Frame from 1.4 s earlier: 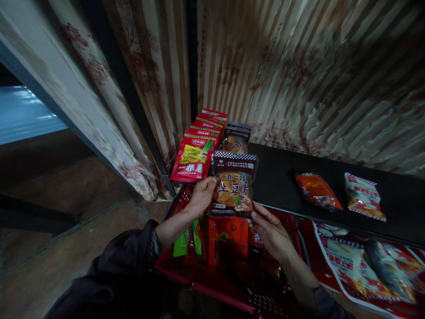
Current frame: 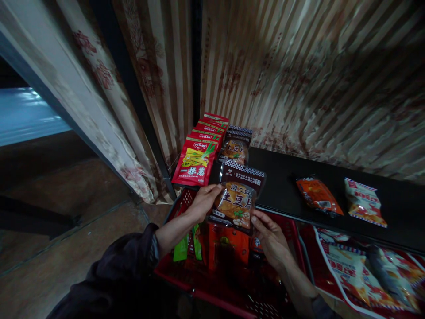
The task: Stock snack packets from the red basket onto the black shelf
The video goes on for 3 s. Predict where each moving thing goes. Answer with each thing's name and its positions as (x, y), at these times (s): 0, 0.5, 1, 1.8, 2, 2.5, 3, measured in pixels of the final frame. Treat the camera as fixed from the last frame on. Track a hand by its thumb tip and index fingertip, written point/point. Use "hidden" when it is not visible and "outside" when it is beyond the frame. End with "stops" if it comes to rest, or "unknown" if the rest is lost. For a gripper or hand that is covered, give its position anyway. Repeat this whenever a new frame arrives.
brown potato slice packet: (237, 196) (236, 197) (238, 194) (236, 164) stops
left hand: (226, 185)/(225, 192) (224, 190)/(224, 196) (222, 193)/(224, 193) (219, 164)/(221, 160) (222, 164)/(219, 158) (227, 165)/(219, 157) (229, 163)/(220, 153)
right hand: (252, 216)/(250, 212) (251, 217)/(250, 214) (253, 212)/(251, 209) (245, 175)/(245, 177) (245, 176)/(245, 177) (244, 175)/(245, 175) (247, 164)/(249, 163)

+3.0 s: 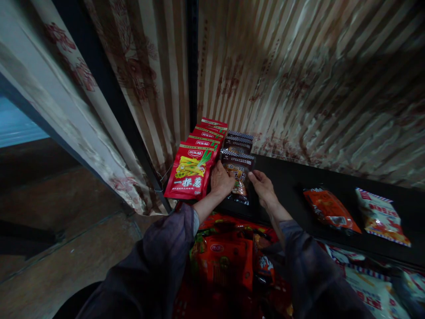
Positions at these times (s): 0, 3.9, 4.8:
brown potato slice packet: (237, 175) (235, 181) (237, 184)

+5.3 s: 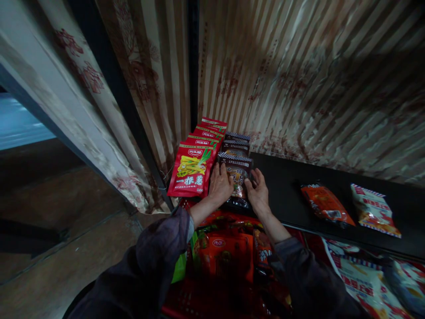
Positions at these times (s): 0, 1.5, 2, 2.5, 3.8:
flat orange spicy strip packet: (226, 255) (230, 262) (231, 260) (227, 258) (211, 252)
small shiny orange snack bag: (263, 250) (263, 250) (263, 250) hidden (244, 243)
left hand: (230, 177)/(222, 164) (243, 307)/(249, 283) (247, 297)/(247, 301) (217, 242)/(215, 228) (226, 288)/(231, 268)
right hand: (246, 179)/(255, 169) (268, 279)/(263, 279) (276, 268)/(270, 258) unknown

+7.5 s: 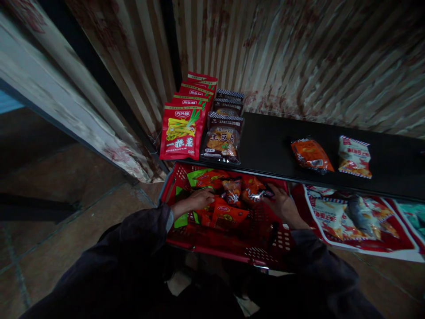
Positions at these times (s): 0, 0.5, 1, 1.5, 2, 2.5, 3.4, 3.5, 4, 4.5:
flat orange spicy strip packet: (227, 215) (224, 215) (227, 214) (227, 217) (229, 211) (238, 204) (250, 183) (249, 183) (246, 186) (246, 184)
flat orange spicy strip packet: hidden hidden hidden (217, 200) (212, 213) (220, 218) stops
left hand: (213, 200)/(212, 206) (222, 207)/(216, 213) (217, 202)/(221, 192) (205, 187)/(209, 181) (207, 191)/(212, 186) (226, 203)/(228, 201) (237, 172)/(237, 178) (236, 171)/(237, 178) (234, 167)/(234, 171) (233, 168)/(234, 171)
right hand: (263, 196)/(266, 184) (234, 222)/(231, 216) (239, 210)/(234, 210) (236, 213)/(233, 215) (238, 209)/(237, 212) (253, 200)/(249, 202) (269, 175)/(261, 175) (267, 176)/(259, 177) (262, 178)/(256, 177) (264, 175)/(256, 175)

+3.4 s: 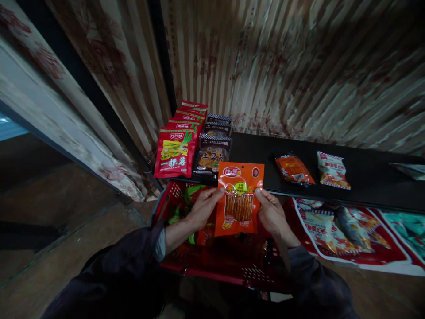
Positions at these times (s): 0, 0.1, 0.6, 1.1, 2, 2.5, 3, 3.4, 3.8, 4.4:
flat orange spicy strip packet: (238, 198) (238, 199) (235, 202) (235, 200) (228, 183) (225, 182) (232, 176) (233, 176) (226, 184) (218, 194)
left hand: (225, 189)/(227, 195) (225, 188)/(227, 194) (222, 185)/(224, 188) (222, 186)/(224, 188) (218, 180)/(221, 180) (214, 177)/(216, 178) (221, 202)/(226, 181) (223, 204)/(228, 179) (216, 182)/(217, 171) (202, 169)/(204, 171)
right hand: (255, 190)/(249, 190) (253, 191)/(248, 192) (250, 194)/(244, 193) (251, 191)/(245, 190) (242, 201)/(236, 195) (236, 212)/(232, 192) (241, 203)/(241, 182) (243, 202)/(242, 183) (242, 206)/(239, 189) (239, 213)/(233, 202)

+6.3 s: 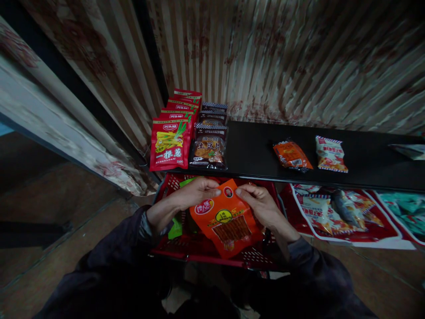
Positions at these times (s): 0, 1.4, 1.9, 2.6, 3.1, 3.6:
flat orange spicy strip packet: (226, 219) (216, 185) (234, 174) (214, 176) (209, 185) (221, 210)
left hand: (225, 194)/(223, 197) (196, 158)/(196, 157) (187, 153)/(185, 162) (178, 149)/(191, 141) (190, 154)/(196, 156) (213, 173)/(218, 176)
right hand: (235, 193)/(232, 196) (245, 196)/(244, 197) (263, 192)/(266, 207) (236, 206)/(223, 196) (231, 212)/(221, 201) (242, 184)/(238, 185)

